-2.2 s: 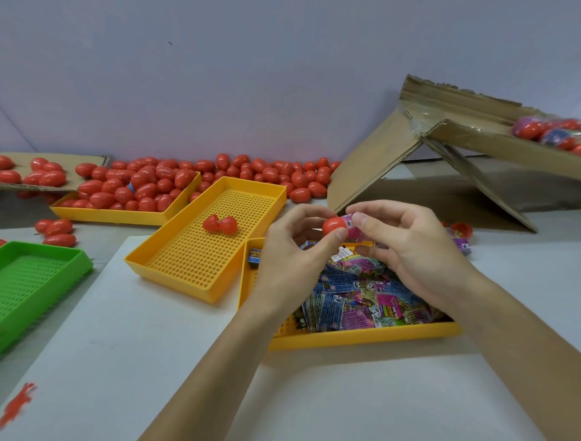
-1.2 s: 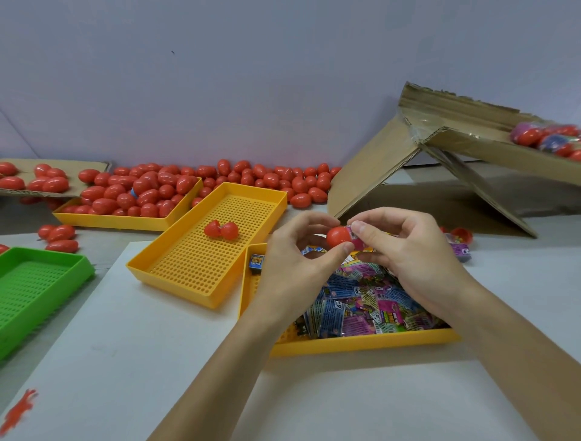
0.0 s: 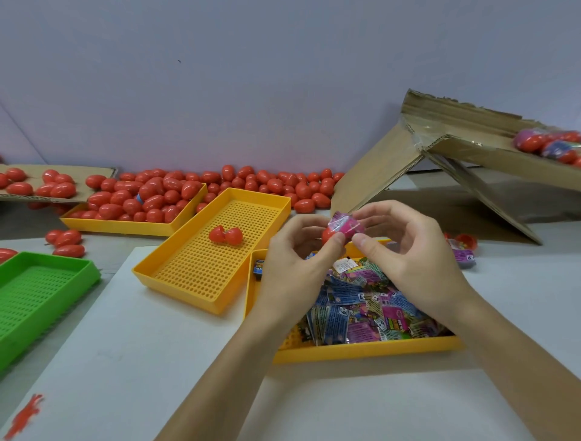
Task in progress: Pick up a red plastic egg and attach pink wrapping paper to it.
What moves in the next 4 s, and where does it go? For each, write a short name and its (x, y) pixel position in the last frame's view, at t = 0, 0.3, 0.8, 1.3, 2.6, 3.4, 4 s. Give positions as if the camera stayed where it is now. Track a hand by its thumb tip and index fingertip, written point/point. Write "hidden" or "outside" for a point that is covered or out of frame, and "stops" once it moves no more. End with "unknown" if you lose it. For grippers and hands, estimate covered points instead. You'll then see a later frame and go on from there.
red plastic egg: (334, 234) (342, 238) (342, 247) (341, 247) (340, 255) stops
pink wrapper sleeve: (345, 225) (343, 227) (335, 236) (341, 240) (344, 243) (333, 245) (339, 256)
left hand: (344, 234)/(341, 226) (345, 236)/(342, 232) (347, 235)/(360, 237) (359, 243)/(367, 255) (346, 226)/(370, 249) (352, 232)/(364, 267) (363, 249)/(384, 279)
right hand: (348, 239)/(351, 217) (337, 257)/(344, 220) (333, 267)/(334, 229) (340, 269)/(336, 233) (333, 271)/(329, 230) (335, 272)/(326, 233) (346, 282)/(328, 244)

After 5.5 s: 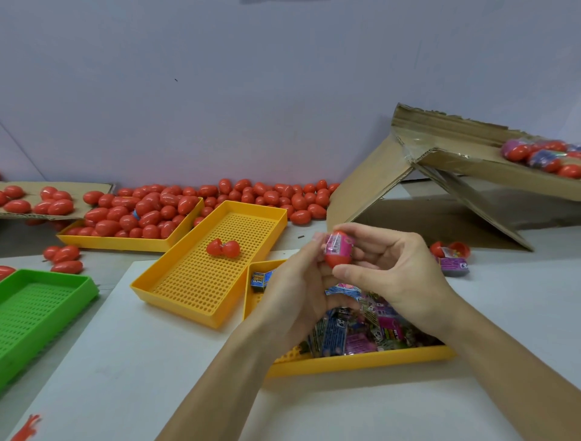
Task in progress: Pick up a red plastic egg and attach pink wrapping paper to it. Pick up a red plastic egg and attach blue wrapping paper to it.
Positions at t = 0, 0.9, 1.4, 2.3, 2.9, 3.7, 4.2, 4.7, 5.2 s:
red plastic egg: (339, 250) (344, 250) (342, 248) (340, 249) (339, 249) (335, 246) (340, 246) (338, 188) (505, 129)
pink wrapper sleeve: (339, 246) (345, 244) (341, 245) (342, 252) (339, 249) (334, 246) (339, 248) (334, 188) (495, 134)
left hand: (328, 234)/(365, 252) (333, 243)/(362, 257) (323, 234)/(362, 255) (334, 243)/(349, 250) (332, 241)/(350, 247) (339, 248)/(330, 247) (334, 245)/(347, 249) (347, 186)/(329, 188) (380, 147)/(381, 147)
right hand: (339, 276)/(333, 227) (346, 267)/(335, 226) (339, 270)/(333, 227) (324, 268)/(329, 228) (323, 270)/(325, 226) (336, 262)/(328, 222) (329, 261)/(333, 224) (355, 234)/(347, 216) (353, 242)/(344, 226)

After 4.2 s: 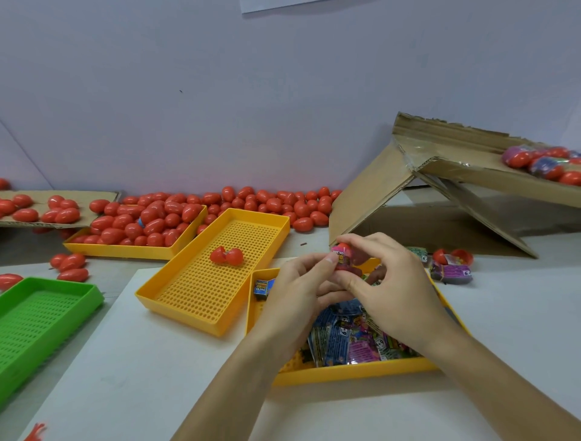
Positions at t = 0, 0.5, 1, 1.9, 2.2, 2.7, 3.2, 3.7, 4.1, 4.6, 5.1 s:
red plastic egg: (342, 256) (339, 198) (504, 140) stops
pink wrapper sleeve: (341, 257) (336, 197) (495, 144) stops
red plastic egg: hidden hidden hidden hidden (320, 226) (337, 263) (334, 252) (329, 256) (330, 259) (331, 258) (295, 254)
left hand: (336, 254)/(349, 257) (349, 195)/(331, 197) (381, 156)/(382, 156) (306, 214)/(302, 209) (331, 232)/(324, 222) (351, 276)/(335, 250) (335, 265)/(331, 248) (327, 253)/(335, 239) (324, 256)/(340, 245) (326, 253)/(342, 244) (292, 246)/(296, 244)
right hand: (332, 269)/(335, 232) (357, 242)/(349, 224) (355, 250)/(346, 234) (351, 260)/(336, 247) (358, 255)/(346, 235) (352, 253)/(339, 252) (347, 259)/(342, 241) (335, 271)/(334, 248) (329, 274)/(333, 240) (330, 277)/(327, 238) (354, 260)/(342, 255)

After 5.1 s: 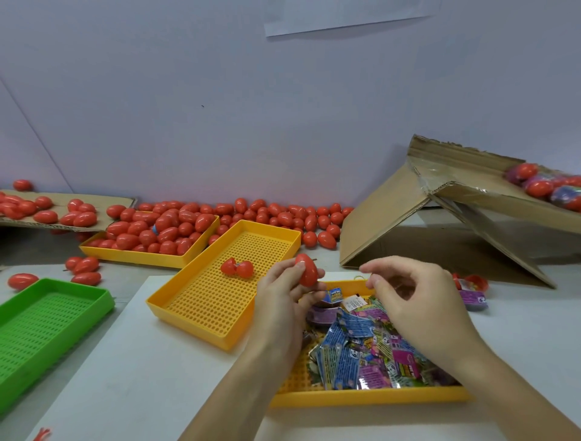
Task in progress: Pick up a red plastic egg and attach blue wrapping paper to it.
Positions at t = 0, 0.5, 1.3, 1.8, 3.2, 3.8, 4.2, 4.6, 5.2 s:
red plastic egg: (307, 271) (307, 272) (314, 273) (306, 274) (316, 287) (317, 290) (319, 291) (324, 295) (325, 296)
blue wrapper sleeve: (357, 325) (356, 320) (352, 308) (354, 296) (354, 283) (359, 282) (360, 283) (361, 304) (362, 308)
left hand: (304, 263)/(308, 261) (305, 263)/(311, 263) (314, 267)/(316, 265) (330, 282)/(333, 276) (353, 281)/(350, 295) (356, 280)/(354, 300) (355, 287)/(353, 296) (357, 294)/(355, 307) (357, 295)/(355, 307)
right hand: (367, 281)/(355, 275) (339, 326)/(339, 327) (360, 301)/(360, 300) (364, 282)/(355, 275) (361, 280)/(360, 258) (361, 281)/(359, 259) (363, 283)/(353, 259) (367, 309)/(349, 250) (359, 304)/(344, 253)

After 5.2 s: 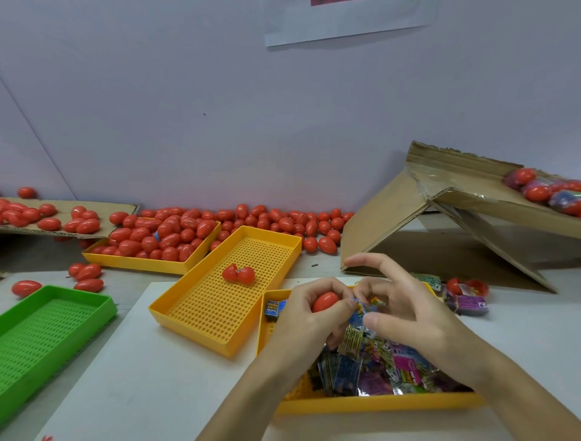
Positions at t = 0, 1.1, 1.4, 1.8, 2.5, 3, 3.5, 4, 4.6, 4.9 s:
red plastic egg: (326, 302) (330, 305) (332, 308) (331, 297) (349, 296) (342, 289) (344, 289) (348, 292) stops
blue wrapper sleeve: (362, 314) (366, 314) (364, 315) (375, 280) (358, 281) (351, 276) (359, 279) (361, 284) (360, 287) (357, 290)
left hand: (358, 301)/(355, 313) (360, 304)/(362, 310) (365, 304)/(363, 305) (335, 295)/(339, 289) (367, 299)/(344, 278) (366, 298)/(337, 272) (369, 294)/(351, 281) (366, 297)/(349, 280) (369, 302)/(353, 282) (368, 302)/(353, 282)
right hand: (360, 310)/(344, 259) (366, 282)/(352, 315) (355, 286)/(341, 316) (382, 260)/(370, 267) (368, 272)/(357, 273) (367, 278)/(362, 264) (365, 286)/(358, 260) (368, 280)/(353, 274) (367, 282)/(355, 277) (363, 284)/(352, 279)

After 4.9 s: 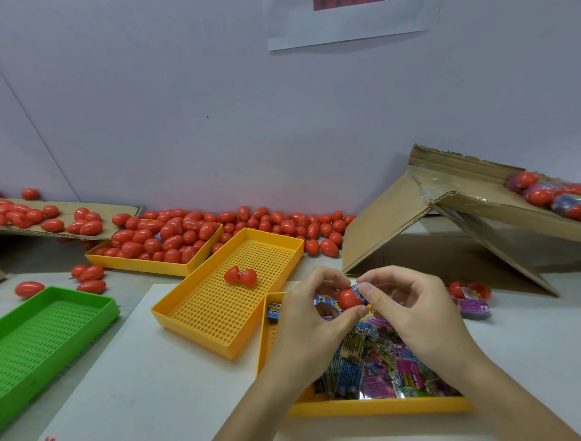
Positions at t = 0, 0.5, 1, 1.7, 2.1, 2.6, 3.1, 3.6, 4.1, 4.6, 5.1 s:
blue wrapper sleeve: (360, 293) (355, 282) (359, 280) (356, 283) (347, 289) (345, 290) (350, 288) (356, 292) (340, 297) (357, 291) (354, 289)
left hand: (371, 305)/(355, 286) (362, 294)/(355, 278) (358, 289)/(355, 278) (360, 286)/(372, 296) (368, 290)/(375, 316) (365, 286)/(374, 314) (369, 285)/(371, 314) (347, 278)/(377, 298) (363, 287)/(369, 323) (354, 281)/(369, 292) (349, 275)/(370, 286)
right hand: (366, 288)/(355, 282) (363, 286)/(361, 268) (343, 308)/(354, 274) (346, 311)/(347, 273) (349, 324)/(340, 281) (341, 319)/(340, 278) (346, 315)/(344, 275) (343, 316)/(342, 276) (345, 322)/(332, 282) (350, 313)/(345, 268) (348, 315)/(344, 270)

